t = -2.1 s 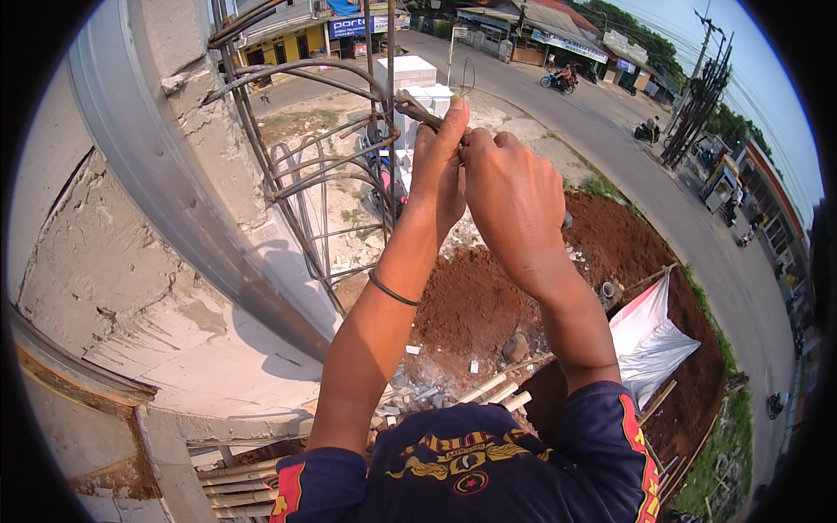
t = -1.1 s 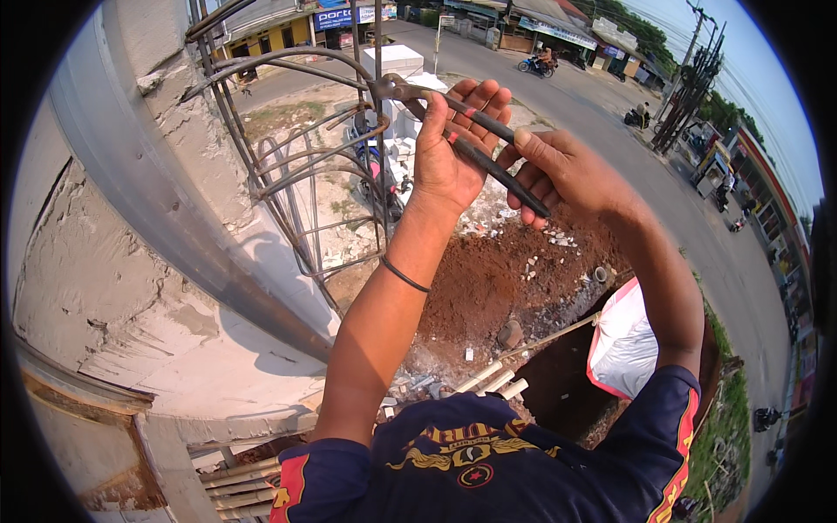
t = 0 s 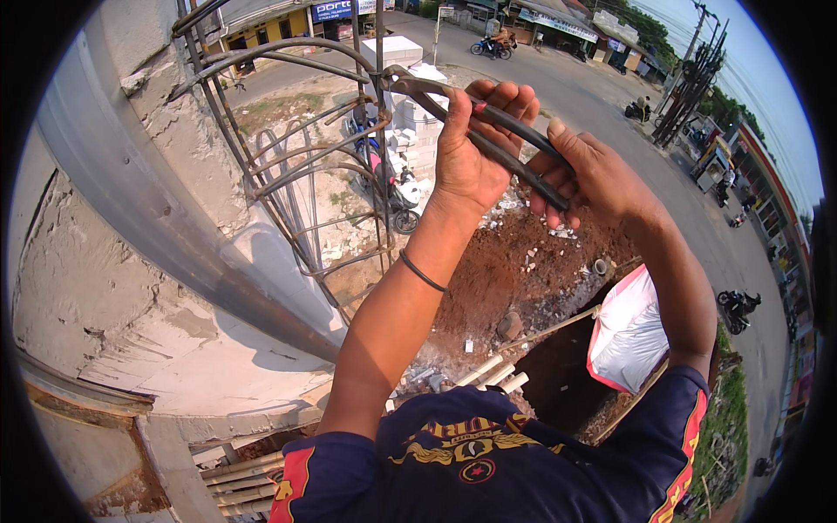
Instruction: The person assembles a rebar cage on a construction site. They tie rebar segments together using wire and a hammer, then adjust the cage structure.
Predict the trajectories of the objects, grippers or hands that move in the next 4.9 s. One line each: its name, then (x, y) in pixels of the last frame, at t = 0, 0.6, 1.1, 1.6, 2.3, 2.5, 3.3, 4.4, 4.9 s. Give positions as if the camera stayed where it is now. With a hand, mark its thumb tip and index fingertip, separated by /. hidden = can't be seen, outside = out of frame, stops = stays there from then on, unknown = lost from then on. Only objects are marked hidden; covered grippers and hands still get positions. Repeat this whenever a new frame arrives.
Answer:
black-handled steel pincers: (477, 122) (479, 124) (460, 136) (396, 282) (358, 258) (364, 277) (375, 275) stops
thin piece of tie wire: hidden hidden hidden (357, 252) (325, 308) (333, 298) (432, 198) (319, 95) (316, 81)
left hand: (446, 90)/(480, 97) (461, 95)/(484, 85) (425, 115)/(430, 114) (356, 253)/(356, 253) (313, 315)/(330, 319) (322, 303)/(337, 306) (394, 196)/(402, 188) (303, 98)/(300, 95) (308, 59)/(283, 72)
right hand: (539, 135)/(536, 154) (549, 124)/(543, 182) (508, 166)/(487, 179) (408, 328)/(399, 322) (360, 289)/(362, 283) (366, 305)/(368, 296) (432, 227)/(424, 243) (336, 83)/(338, 86) (327, 89)/(318, 87)

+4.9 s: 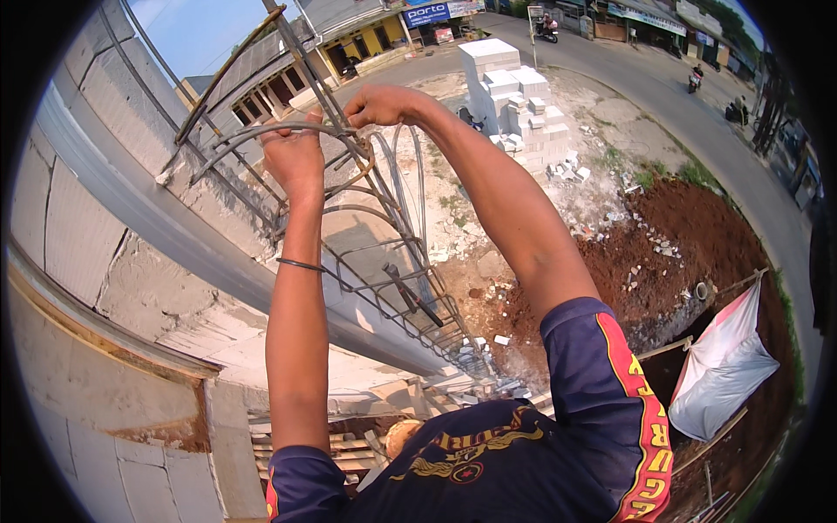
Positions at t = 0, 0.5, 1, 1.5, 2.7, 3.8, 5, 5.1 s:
thin piece of tie wire: (335, 126) (340, 131) (347, 133) (349, 126) (352, 140) (354, 136) hidden hidden
left hand: (314, 113)/(298, 126) (313, 110)/(308, 108) (317, 134)/(328, 137) (329, 134)/(334, 137) (329, 132)/(347, 137) (349, 135)/(354, 133) (331, 119)/(336, 116) (330, 120)/(337, 116)
right hand: (351, 129)/(346, 126) (349, 130)/(348, 134) (355, 126)/(361, 133) (359, 122)/(359, 123) (365, 134)/(361, 120) (352, 110)/(362, 116) (352, 125)/(363, 121) (349, 123)/(360, 120)

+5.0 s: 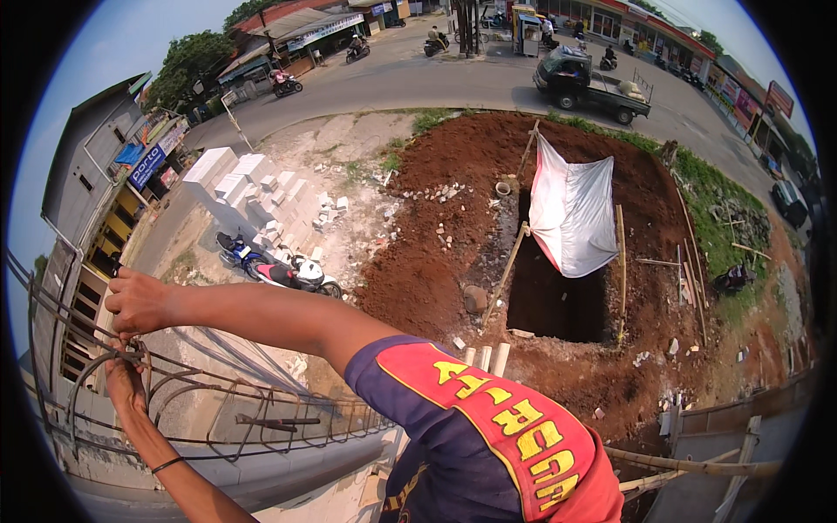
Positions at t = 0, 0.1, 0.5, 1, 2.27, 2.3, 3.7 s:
black-handled steel pincers: (275, 424) (275, 424) (275, 424) (275, 421) (138, 279) (135, 277) (119, 311)
left hand: (115, 340)/(117, 334) (114, 341)/(117, 333) (121, 344)/(121, 333) (128, 327)/(131, 320) (117, 318)/(138, 320) (114, 318)/(137, 318) (118, 307)/(140, 318)
right hand: (125, 336)/(129, 327) (123, 336)/(128, 327) (118, 328)/(128, 320) (289, 410)/(291, 401) (163, 232)/(150, 237) (160, 227)/(145, 234) (131, 271)/(122, 257)

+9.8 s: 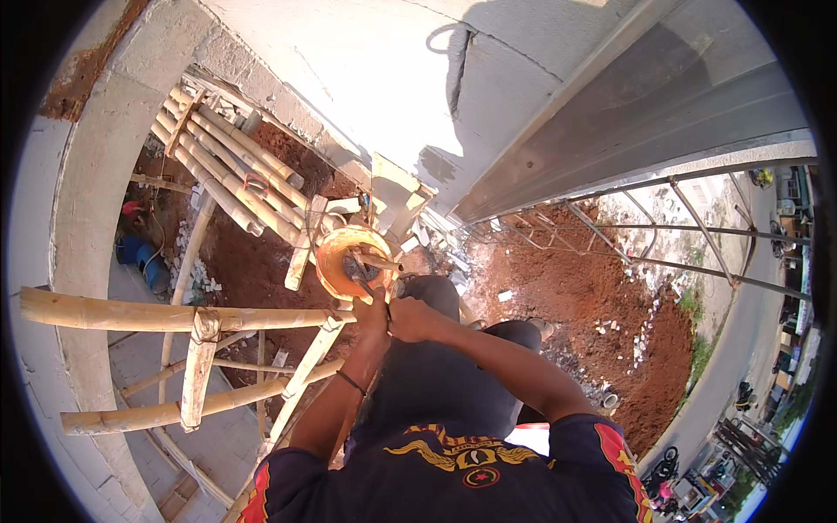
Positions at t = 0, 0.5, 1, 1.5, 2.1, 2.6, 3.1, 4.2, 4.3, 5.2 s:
wooden-handled hatchet: (375, 261) (372, 257) (376, 248) (457, 248) (557, 269) (560, 253) (581, 270) (575, 249) stops
short steel pin: hidden hidden hidden hidden (477, 235) (565, 211) (563, 196) (553, 196) (554, 200) (551, 188)
left hand: (380, 288)/(375, 290) (348, 274)/(340, 260) (351, 263)/(344, 259) (343, 253)/(336, 252) (480, 236)/(478, 231) (557, 212)/(561, 209) (554, 200)/(551, 197) (547, 197)/(548, 195) (547, 201)/(551, 198) (543, 195)/(542, 190)
right hand: (393, 326)/(397, 319) (384, 266)/(386, 253) (395, 258)/(391, 250) (465, 269)/(466, 255) (536, 271)/(536, 264) (542, 270)/(546, 259) (568, 282)/(571, 264) (558, 267)/(581, 259) stops

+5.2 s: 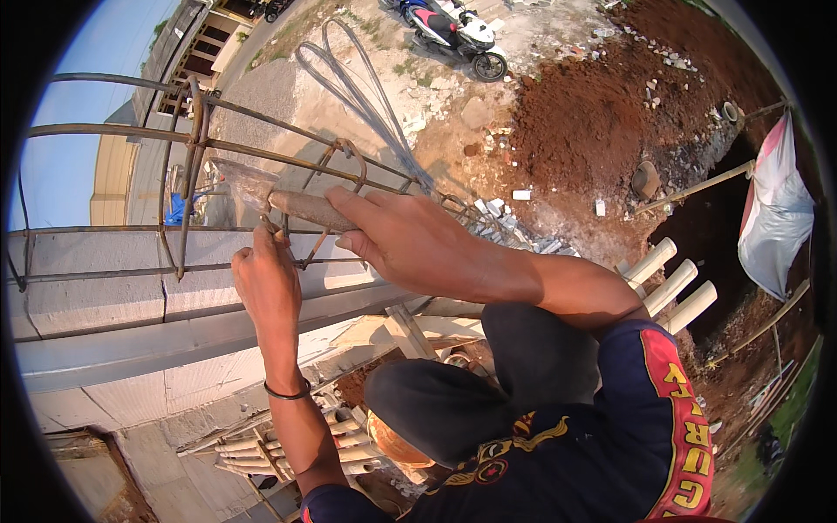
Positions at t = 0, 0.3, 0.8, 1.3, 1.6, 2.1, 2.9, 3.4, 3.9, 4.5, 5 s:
wooden-handled hatchet: (307, 207) (308, 210) (306, 198) (318, 193) (347, 183) (331, 223) (337, 213) (393, 182) (396, 177) (402, 182) (442, 156)
short steel pin: (272, 226) (270, 232) (274, 230) (282, 224) (286, 220) (292, 227) (299, 228) (310, 222) stops
left hand: (281, 238)/(276, 239) (278, 238)/(277, 240) (282, 240)/(279, 243) (286, 236)/(282, 240) (290, 237)/(287, 237) (293, 238)/(290, 237) (325, 249)/(285, 244) (328, 242)/(301, 231) (336, 240)/(301, 231) (340, 237)/(304, 228) (346, 233)/(305, 224)
right hand: (347, 248)/(332, 196) (348, 251)/(337, 205) (352, 248)/(335, 187) (349, 242)/(333, 182) (361, 239)/(346, 182) (366, 256)/(353, 206) (366, 248)/(360, 203) (379, 243)/(384, 198) (390, 225)/(388, 196) (405, 233)/(398, 189) (385, 234)/(390, 186)

